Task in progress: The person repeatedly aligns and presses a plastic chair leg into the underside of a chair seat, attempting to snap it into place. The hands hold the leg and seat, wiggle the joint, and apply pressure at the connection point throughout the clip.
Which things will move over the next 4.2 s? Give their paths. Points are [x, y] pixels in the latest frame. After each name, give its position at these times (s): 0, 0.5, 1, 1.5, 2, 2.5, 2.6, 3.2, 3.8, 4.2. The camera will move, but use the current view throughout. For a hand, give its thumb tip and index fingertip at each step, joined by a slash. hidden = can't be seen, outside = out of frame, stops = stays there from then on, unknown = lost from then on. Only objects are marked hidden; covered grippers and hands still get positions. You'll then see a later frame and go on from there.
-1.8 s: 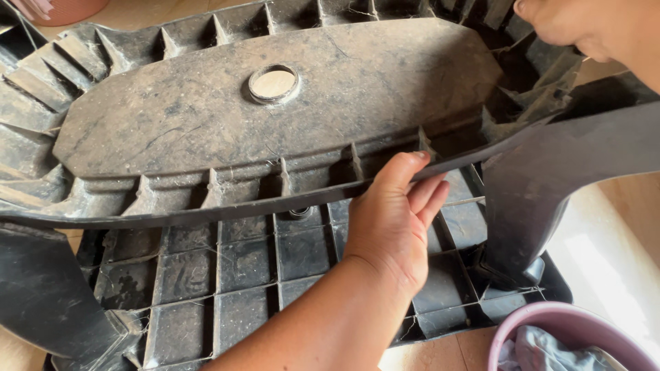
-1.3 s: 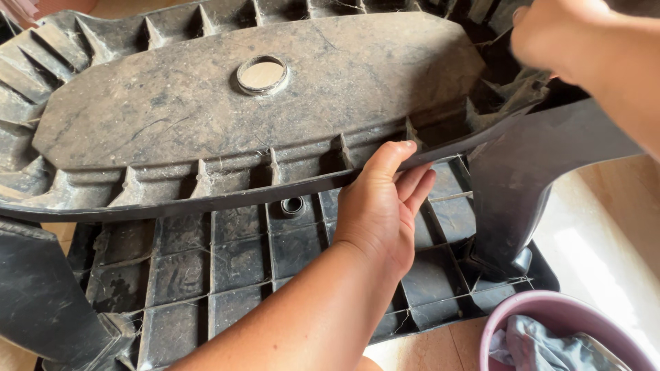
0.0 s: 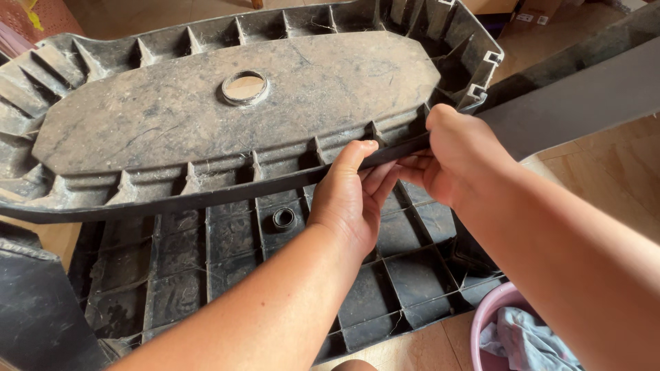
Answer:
left hand: [366, 142]/[370, 147] [368, 139]/[372, 145] [364, 139]/[365, 146] [365, 138]/[367, 145] [361, 137]/[364, 142] [364, 139]/[366, 143] [364, 139]/[365, 143] [267, 140]/[271, 144] [155, 173]/[155, 172] [167, 170]/[156, 166]
right hand: [425, 121]/[402, 124] [424, 122]/[396, 127] [410, 118]/[418, 134] [451, 92]/[462, 91] [393, 172]/[394, 138] [404, 158]/[400, 145] [404, 158]/[400, 145] [403, 156]/[400, 144] [407, 163]/[403, 143] [347, 190]/[320, 112]

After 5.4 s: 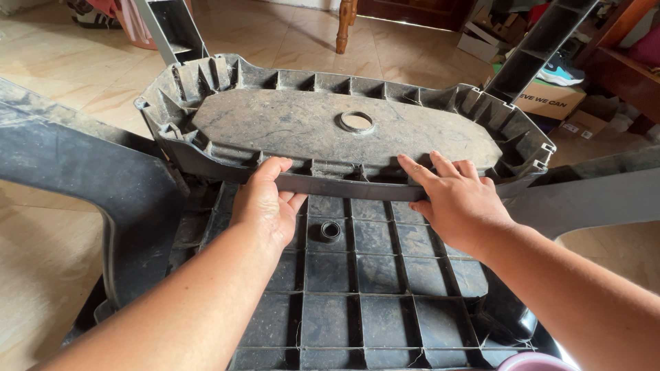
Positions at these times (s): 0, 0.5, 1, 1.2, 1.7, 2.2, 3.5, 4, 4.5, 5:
left hand: [286, 160]/[283, 160] [287, 159]/[284, 160] [288, 159]/[284, 158] [288, 158]/[284, 157] [287, 157]/[284, 158] [285, 156]/[283, 159] [247, 145]/[251, 154] [242, 150]/[231, 176] [206, 112]/[152, 74] [211, 122]/[151, 88]

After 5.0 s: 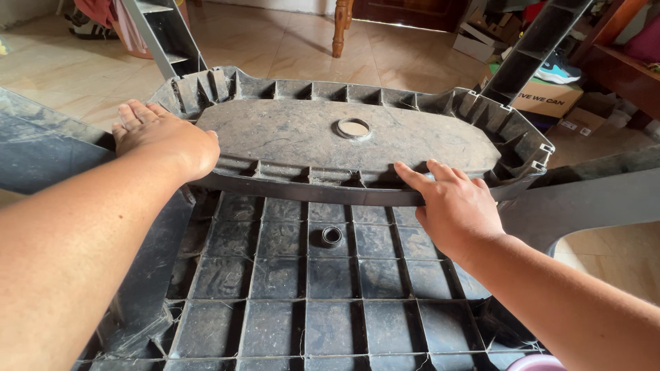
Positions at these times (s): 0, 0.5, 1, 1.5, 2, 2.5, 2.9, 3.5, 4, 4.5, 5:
oval ribbed black plastic shelf panel: [348, 138] [348, 138] [347, 138] [346, 136] [346, 138] [347, 136] [348, 136] [344, 137] [340, 143] [335, 144] [334, 143]
left hand: [208, 133]/[147, 100] [213, 133]/[149, 100] [207, 134]/[150, 101] [208, 135]/[160, 99] [218, 136]/[168, 101] [220, 137]/[182, 122] [248, 137]/[212, 104] [481, 182]/[487, 134] [503, 209]/[522, 162] [485, 204]/[517, 159] [467, 207]/[499, 170]
right hand: [424, 211]/[396, 161] [423, 211]/[396, 161] [423, 210]/[396, 162] [426, 211]/[416, 158] [402, 214]/[397, 159] [399, 205]/[392, 175] [397, 205]/[391, 178] [401, 208]/[396, 182] [404, 242]/[394, 225] [487, 261]/[471, 232] [528, 200]/[515, 205]

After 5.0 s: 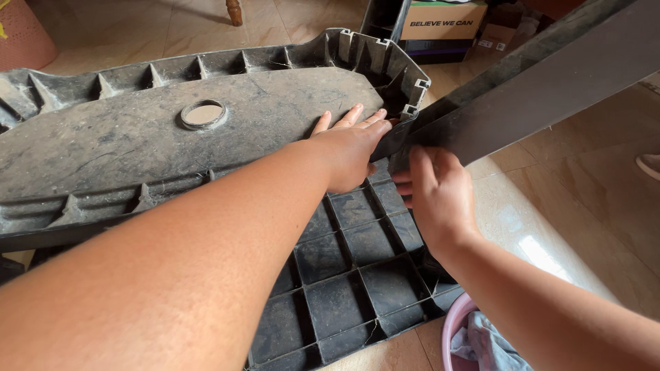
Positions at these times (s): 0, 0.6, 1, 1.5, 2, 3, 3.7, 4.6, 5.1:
oval ribbed black plastic shelf panel: [201, 134] [204, 133] [201, 132] [203, 132] [203, 133] [197, 152] [203, 137] [204, 131] [204, 130]
left hand: [365, 170]/[390, 123] [344, 174]/[390, 125] [344, 173]/[385, 131] [344, 168]/[396, 115] [340, 168]/[400, 111] [328, 184]/[384, 135] [335, 172]/[399, 113] stops
right hand: [416, 150]/[412, 156] [381, 117]/[368, 142] [379, 117]/[366, 142] [391, 162]/[391, 166] [447, 132]/[493, 108] [471, 120]/[498, 97] [462, 136]/[497, 113] [450, 137]/[487, 114] [449, 134]/[483, 115]

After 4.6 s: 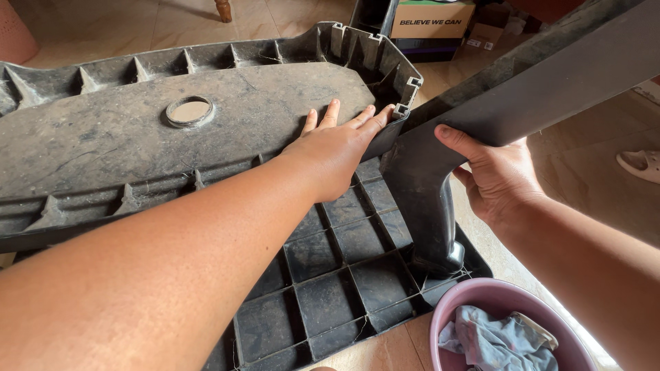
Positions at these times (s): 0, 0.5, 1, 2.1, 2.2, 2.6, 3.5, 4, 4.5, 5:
oval ribbed black plastic shelf panel: [189, 130] [188, 129] [187, 131] [187, 130] [187, 129] [187, 131] [186, 128] [187, 129] [184, 133] [152, 92]
left hand: [329, 171]/[391, 108] [328, 168]/[390, 108] [326, 171]/[388, 110] [338, 168]/[388, 107] [337, 168]/[388, 106] [336, 165]/[385, 108] [339, 169]/[376, 115] [343, 165]/[371, 114] [311, 179]/[310, 138] [215, 166]/[197, 160]
right hand: [439, 135]/[476, 111] [438, 132]/[473, 112] [437, 134]/[471, 112] [390, 123]/[371, 151] [391, 115]/[368, 139] [377, 117]/[369, 128] [375, 120]/[353, 142] [375, 118]/[354, 137] [346, 140]/[332, 144] [349, 108]/[353, 108]

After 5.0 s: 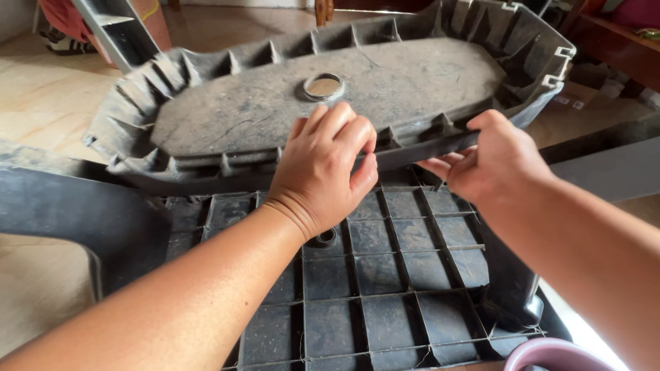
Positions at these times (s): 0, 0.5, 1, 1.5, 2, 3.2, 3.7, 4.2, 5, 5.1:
oval ribbed black plastic shelf panel: [325, 98] [347, 46] [300, 47] [328, 103] [343, 157] [396, 72] [365, 86] [336, 95] [326, 122] [326, 123]
left hand: [369, 157]/[364, 149] [353, 95]/[303, 116] [307, 79]/[275, 86] [244, 91]/[245, 79] [247, 135]/[259, 139] [334, 116]/[317, 137] [278, 125]/[257, 145] [226, 125]/[225, 126] [211, 154]/[215, 154] [211, 155]/[215, 156]
right hand: [470, 128]/[467, 130] [445, 116]/[429, 126] [383, 109]/[370, 111] [464, 183]/[441, 170] [440, 118]/[414, 160] [423, 102]/[401, 109] [391, 111]/[369, 123] [433, 113]/[433, 135] [437, 153]/[440, 157] [436, 154]/[440, 160]

